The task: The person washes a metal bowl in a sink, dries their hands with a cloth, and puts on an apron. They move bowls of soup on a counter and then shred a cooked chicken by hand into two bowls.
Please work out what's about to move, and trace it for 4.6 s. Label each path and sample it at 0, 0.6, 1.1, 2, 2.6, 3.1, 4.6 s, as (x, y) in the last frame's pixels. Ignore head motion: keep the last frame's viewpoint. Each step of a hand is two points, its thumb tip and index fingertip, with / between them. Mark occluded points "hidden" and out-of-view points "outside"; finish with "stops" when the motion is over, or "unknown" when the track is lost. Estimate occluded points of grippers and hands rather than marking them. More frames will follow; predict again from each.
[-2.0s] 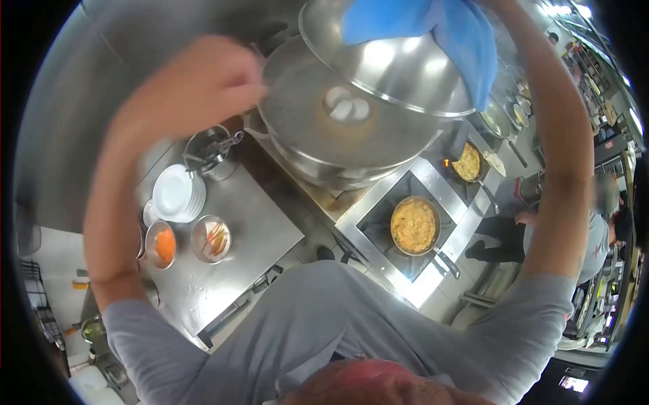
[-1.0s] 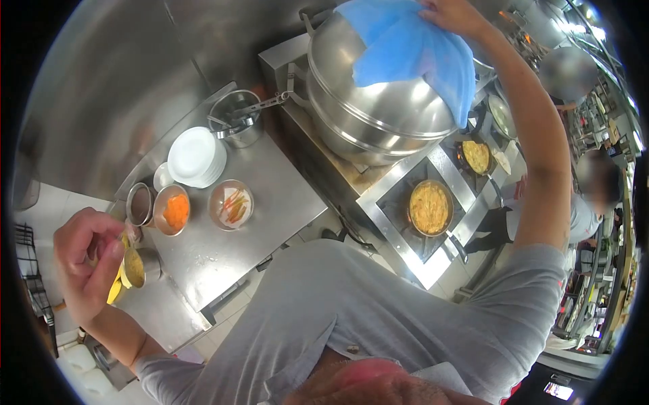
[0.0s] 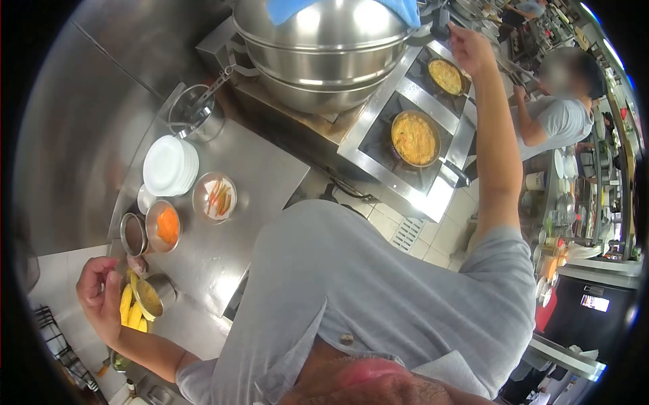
left hand: (113, 273)/(111, 266) (137, 247)/(137, 237) (293, 261)/(294, 258) (375, 317)/(373, 317) (333, 387)/(333, 384) outside (131, 362)/(134, 357)
right hand: (450, 23)/(455, 33) (455, 44)/(451, 54) (517, 169)/(511, 176) (452, 250)/(450, 245) (367, 246)/(368, 241) (224, 350)/(207, 344) (133, 370)/(134, 364)

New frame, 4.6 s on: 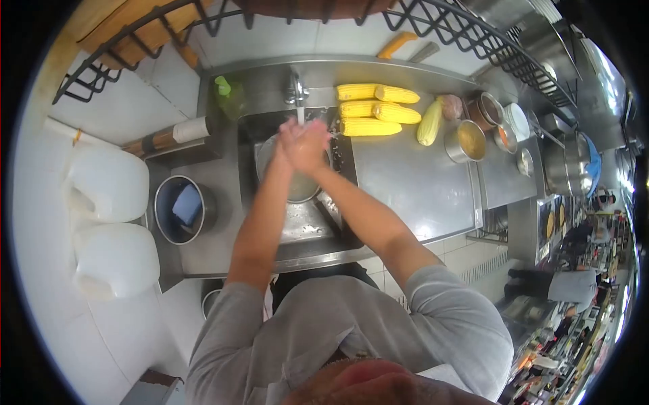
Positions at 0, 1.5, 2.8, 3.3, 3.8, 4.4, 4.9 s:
left hand: (292, 117)/(318, 122) (315, 145)/(317, 149) (298, 209)/(305, 213) (499, 263)/(495, 275) (499, 274)/(505, 265) (526, 331)/(525, 329) (523, 364)/(520, 363)
right hand: (289, 126)/(296, 126) (311, 111)/(311, 103) (317, 121)/(313, 136) (486, 266)/(480, 267) (479, 341)/(478, 342) (482, 360)/(478, 358) (487, 370)/(486, 370)

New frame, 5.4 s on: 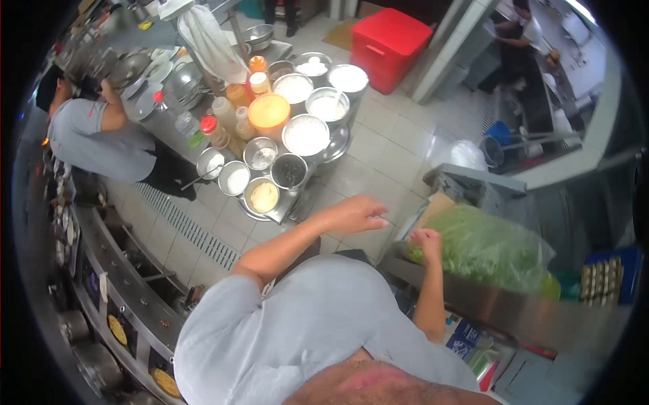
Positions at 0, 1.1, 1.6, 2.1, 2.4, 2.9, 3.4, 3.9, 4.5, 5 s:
white towel: (211, 46) (198, 46) (216, 33) (222, 28) (205, 58) (206, 49) (200, 34) (214, 58) stops
left hand: (385, 226)/(385, 212) (226, 60)/(234, 63) (209, 10)/(213, 16) outside (177, 27)/(196, 7) (222, 30)/(219, 28) (232, 22)/(239, 20) (242, 51)/(238, 54) (414, 36)/(411, 39) (408, 20)/(407, 25)
right hand: (418, 231)/(417, 230) (225, 48)/(229, 45) (240, 3)/(238, 6) (249, 5)/(228, 18) (223, 9)/(215, 21) (238, 20)/(238, 15) (225, 16)/(224, 16) (315, 70)/(298, 65) (438, 115)/(441, 118) (429, 30)/(423, 33)

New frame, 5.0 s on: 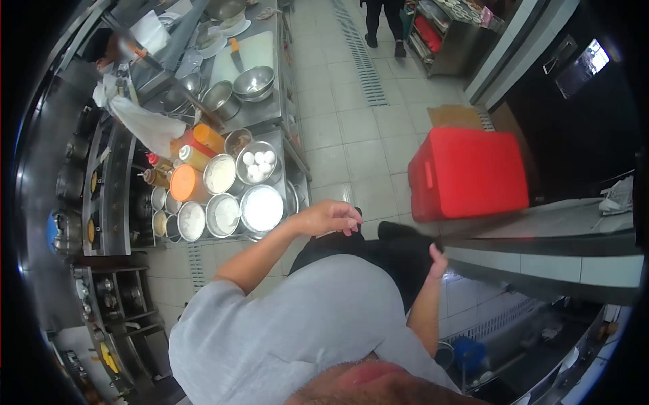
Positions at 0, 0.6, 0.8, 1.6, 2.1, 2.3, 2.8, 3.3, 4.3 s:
crumpled beige rag: (266, 13) (266, 13) (266, 13) (266, 13) (266, 13) (266, 13) (263, 24) (250, 32) (250, 32)
bowl of soup with mushroom, on saucer: hidden hidden hidden (234, 23) (234, 23) (234, 23) (234, 23) (234, 23) (244, 14)
left hand: (354, 223)/(360, 223) (365, 96)/(373, 97) (377, 68)/(381, 69) (341, 12)/(341, 16) outside outside (268, 7)/(270, 11) (234, 23)/(236, 31) (237, 22)/(240, 24)
right hand: (432, 245)/(423, 239) (477, 102)/(477, 104) (476, 48)/(476, 60) (390, 44)/(393, 46) (346, 17)/(345, 17) (308, 5)/(302, 2) (264, 17)/(258, 19) (246, 6)/(248, 10) (250, 3)/(252, 7)

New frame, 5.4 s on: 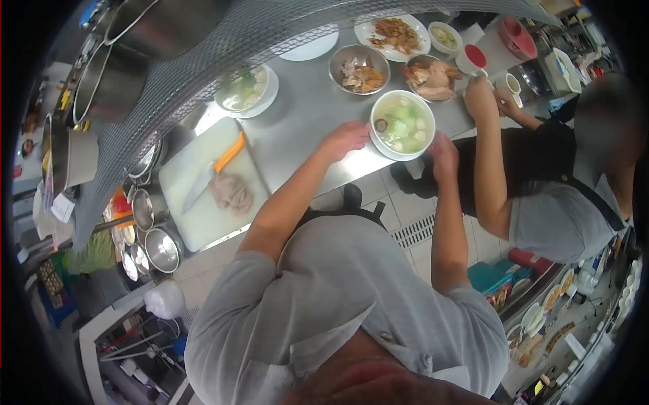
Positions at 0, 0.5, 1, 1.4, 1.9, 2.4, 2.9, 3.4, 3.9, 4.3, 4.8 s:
bowl of soup with leafy greens, on saucer: (243, 89) (243, 89) (251, 92) (264, 91) (310, 113) (333, 135) stops
left hand: (368, 125)/(369, 128) (205, 104)/(210, 99) (218, 89)/(226, 90) (235, 84)/(244, 87) (283, 94)/(290, 100) (306, 117)/(312, 121) (278, 188)/(270, 166) (254, 264)/(247, 250) (271, 248)/(275, 233) (276, 264)/(279, 247) (327, 341)/(335, 323)
right hand: (440, 134)/(436, 131) (301, 139)/(313, 137) (262, 94)/(270, 101) (281, 100)/(285, 110) (325, 136)/(331, 139) (351, 163)/(349, 160) (360, 229)/(360, 224) (386, 280)/(386, 284) (371, 295)/(377, 290) (371, 287)/(371, 284) (339, 324)/(327, 310)

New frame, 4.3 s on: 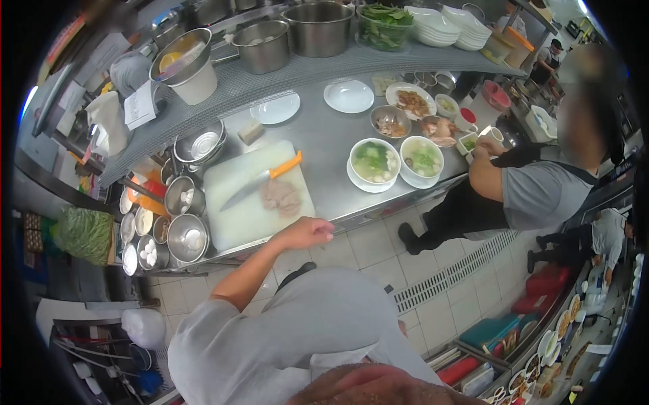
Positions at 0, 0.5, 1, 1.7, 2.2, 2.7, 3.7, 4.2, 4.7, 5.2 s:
left hand: (330, 238)/(331, 229) (383, 302)/(386, 290) (342, 312)/(354, 300) (275, 322)/(286, 306) (301, 342)/(303, 337) (284, 335)/(280, 329) (300, 302)/(292, 304) (315, 354)/(317, 356) (323, 355)/(326, 362) (327, 356)/(331, 364)
right hand: (389, 320)/(388, 318) (384, 303)/(371, 292) (319, 342)/(320, 303) (260, 334)/(274, 310) (294, 332)/(294, 328) (395, 346)/(397, 350) (387, 172)/(381, 169) (428, 159)/(421, 158) (424, 168)/(421, 165) (432, 172)/(431, 170)

